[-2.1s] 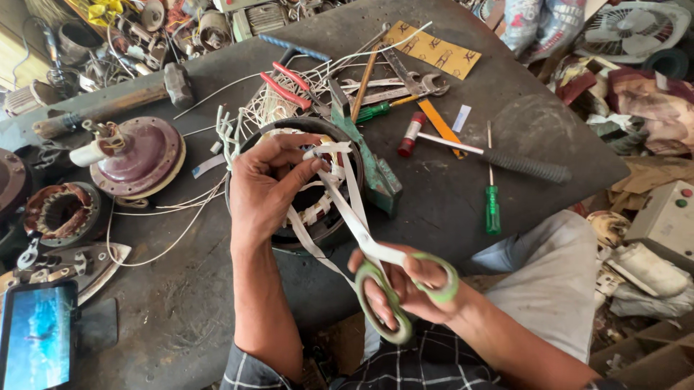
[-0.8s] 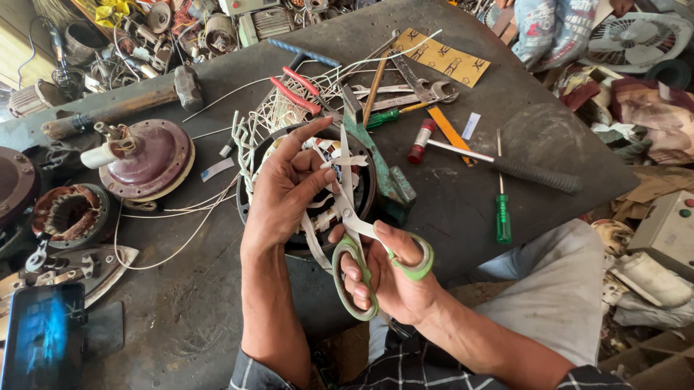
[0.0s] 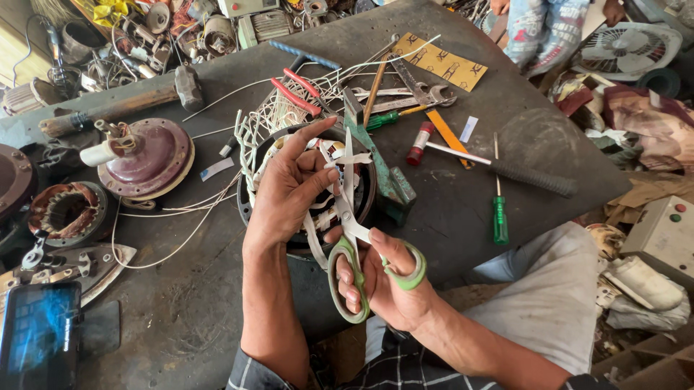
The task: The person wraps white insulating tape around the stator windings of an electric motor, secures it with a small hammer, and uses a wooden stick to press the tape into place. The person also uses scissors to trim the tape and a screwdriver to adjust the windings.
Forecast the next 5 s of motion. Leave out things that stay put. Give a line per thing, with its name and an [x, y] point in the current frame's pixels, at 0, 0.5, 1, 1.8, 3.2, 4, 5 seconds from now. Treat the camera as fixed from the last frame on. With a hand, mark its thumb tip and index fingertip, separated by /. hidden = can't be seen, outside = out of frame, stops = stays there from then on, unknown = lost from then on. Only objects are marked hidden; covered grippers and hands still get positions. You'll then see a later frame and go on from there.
green-handled scissors: [351, 227] [351, 224] [374, 237] [386, 259] [366, 239] stops
strip of white tape: [317, 249] [317, 248] [318, 253] [323, 263] [318, 285] stops
left hand: [341, 175]/[334, 121] [342, 174]/[333, 117] [308, 149]/[302, 108] [292, 146]/[302, 135] [344, 199]/[355, 126] [341, 206]/[358, 121] [342, 209]/[360, 119]
right hand: [378, 230]/[333, 242] [378, 231]/[335, 243] [404, 257]/[358, 258] [430, 283]/[376, 286] [382, 252]/[350, 251] [388, 248]/[352, 258] [392, 246]/[357, 258]

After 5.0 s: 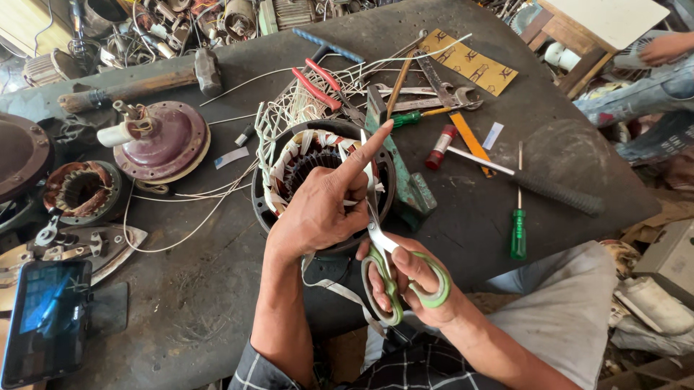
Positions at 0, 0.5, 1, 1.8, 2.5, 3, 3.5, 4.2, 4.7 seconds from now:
green-handled scissors: [377, 236] [377, 234] [378, 228] [378, 226] [379, 227] [374, 236] [379, 240] [460, 235] [454, 223]
strip of white tape: [327, 284] [327, 284] [328, 284] [328, 284] [328, 285] [325, 285] [327, 282] [321, 272] [293, 282]
left hand: [356, 210]/[384, 119] [355, 208]/[382, 117] [356, 208]/[379, 115] [358, 206]/[378, 112] [353, 206]/[377, 123] [345, 199]/[362, 115] [351, 188]/[363, 108] [282, 183]/[269, 123] [282, 165]/[226, 105]
right hand: [404, 252]/[366, 260] [405, 243]/[367, 256] [408, 231]/[369, 252] [407, 232]/[370, 253] [403, 240]/[368, 252] [383, 261]/[359, 261] [386, 266]/[365, 258] [433, 273]/[435, 236] [435, 247]/[459, 182]

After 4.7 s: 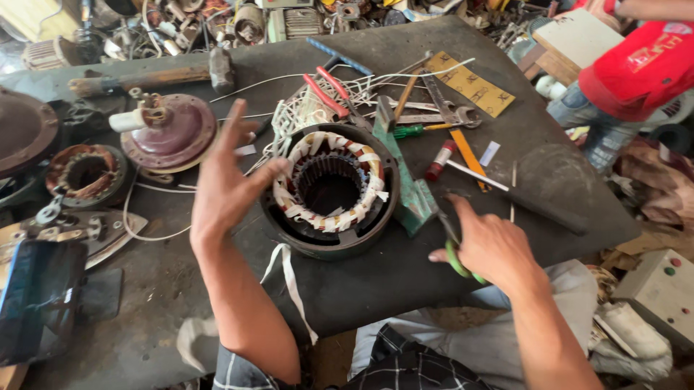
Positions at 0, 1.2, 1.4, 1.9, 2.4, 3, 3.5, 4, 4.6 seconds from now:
green-handled scissors: [450, 233] [430, 240] stops
wooden stick: [406, 94] [406, 94] [406, 94] [406, 94] [406, 94] [406, 92] [508, 70] [524, 191] [395, 147]
left hand: [288, 165]/[238, 103] [291, 190]/[317, 163] [284, 219]/[338, 187] [338, 181]/[348, 168] [306, 163]/[320, 140] [306, 171]/[293, 118] [300, 176]/[289, 118] [291, 171]/[281, 117] [290, 172]/[282, 117]
right hand: [429, 256]/[455, 196] [443, 226]/[441, 205] [445, 225]/[447, 206] [452, 223]/[457, 208] [448, 226]/[450, 207] [426, 111]/[398, 99] [482, 73]/[481, 66] [458, 182]/[457, 171] [373, 174]/[381, 167]

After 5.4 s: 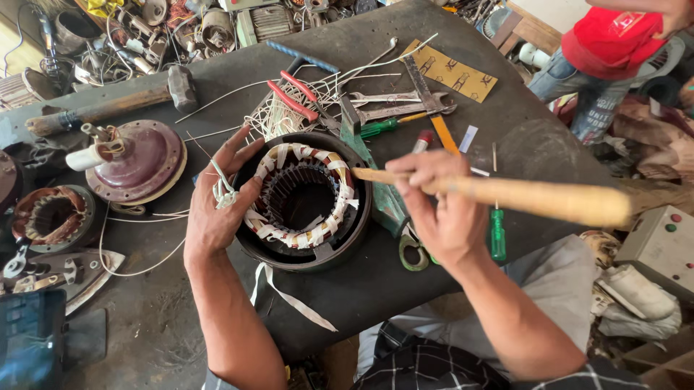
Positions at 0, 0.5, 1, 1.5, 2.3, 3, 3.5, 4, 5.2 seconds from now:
wooden stick: [483, 191] [510, 131] [569, 195] [459, 262] [410, 280] [439, 277] [458, 244] [334, 170] [495, 259]
right hand: [402, 179]/[422, 177] [485, 180]/[547, 140] [483, 222]/[489, 213] [392, 214]/[391, 205] [355, 245]/[363, 228] [371, 239]/[380, 223] [371, 218]/[381, 197] [325, 195]/[348, 175] [409, 238]/[407, 230]

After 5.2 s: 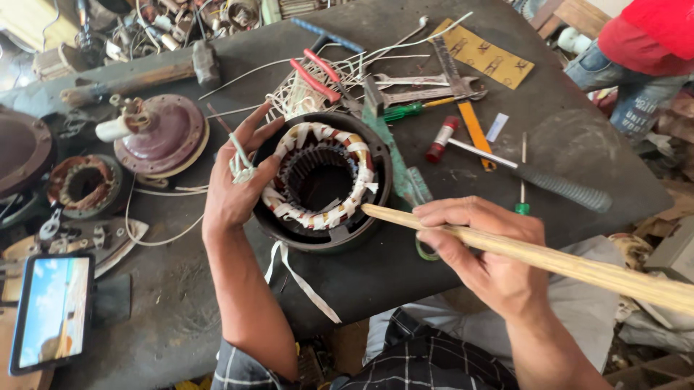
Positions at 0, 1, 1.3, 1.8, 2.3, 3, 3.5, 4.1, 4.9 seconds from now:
wooden stick: [520, 251] [478, 153] [347, 108] [481, 167] [411, 119] [341, 149] [404, 107] [412, 126] [324, 135]
left hand: [277, 163]/[268, 104] [282, 165]/[275, 99] [285, 165]/[279, 101] [288, 163]/[276, 98] [288, 161]/[278, 97] [287, 162]/[275, 98] [290, 160]/[276, 97] [289, 158]/[278, 95] [293, 154]/[279, 95]
right hand: [427, 226]/[426, 218] [391, 213]/[384, 205] [341, 204]/[336, 200] [404, 202]/[408, 196] [364, 199]/[366, 190] [341, 216]/[329, 198] [366, 195]/[365, 186] [348, 202]/[350, 193] [333, 210]/[334, 196]

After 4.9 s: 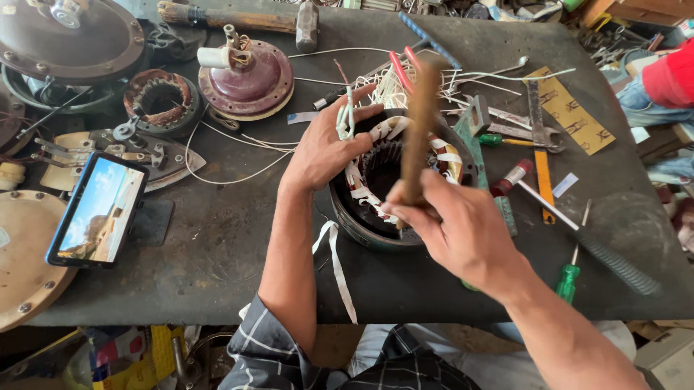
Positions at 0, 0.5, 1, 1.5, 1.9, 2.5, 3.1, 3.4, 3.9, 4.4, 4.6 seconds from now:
wooden stick: [418, 135] [517, 177] [455, 289] [375, 290] [366, 284] [398, 142] [359, 78] [369, 75] [390, 79] [395, 274] [398, 275]
left hand: [367, 143]/[372, 82] [394, 137]/[394, 80] [387, 143]/[400, 84] [390, 141]/[400, 85] [388, 137]/[397, 85] [384, 128]/[394, 85] [370, 114]/[380, 76] [362, 117]/[370, 71] [366, 118]/[382, 65] [374, 114]/[383, 67] [372, 115]/[382, 67]
right hand: [398, 211]/[403, 198] [440, 211]/[453, 196] [376, 236]/[388, 233] [350, 251]/[338, 239] [333, 240]/[342, 227] [343, 169]/[354, 167] [337, 123]/[346, 108] [348, 112]/[359, 92] [358, 134]/[366, 125] [375, 255]/[375, 245] [381, 251]/[378, 246]

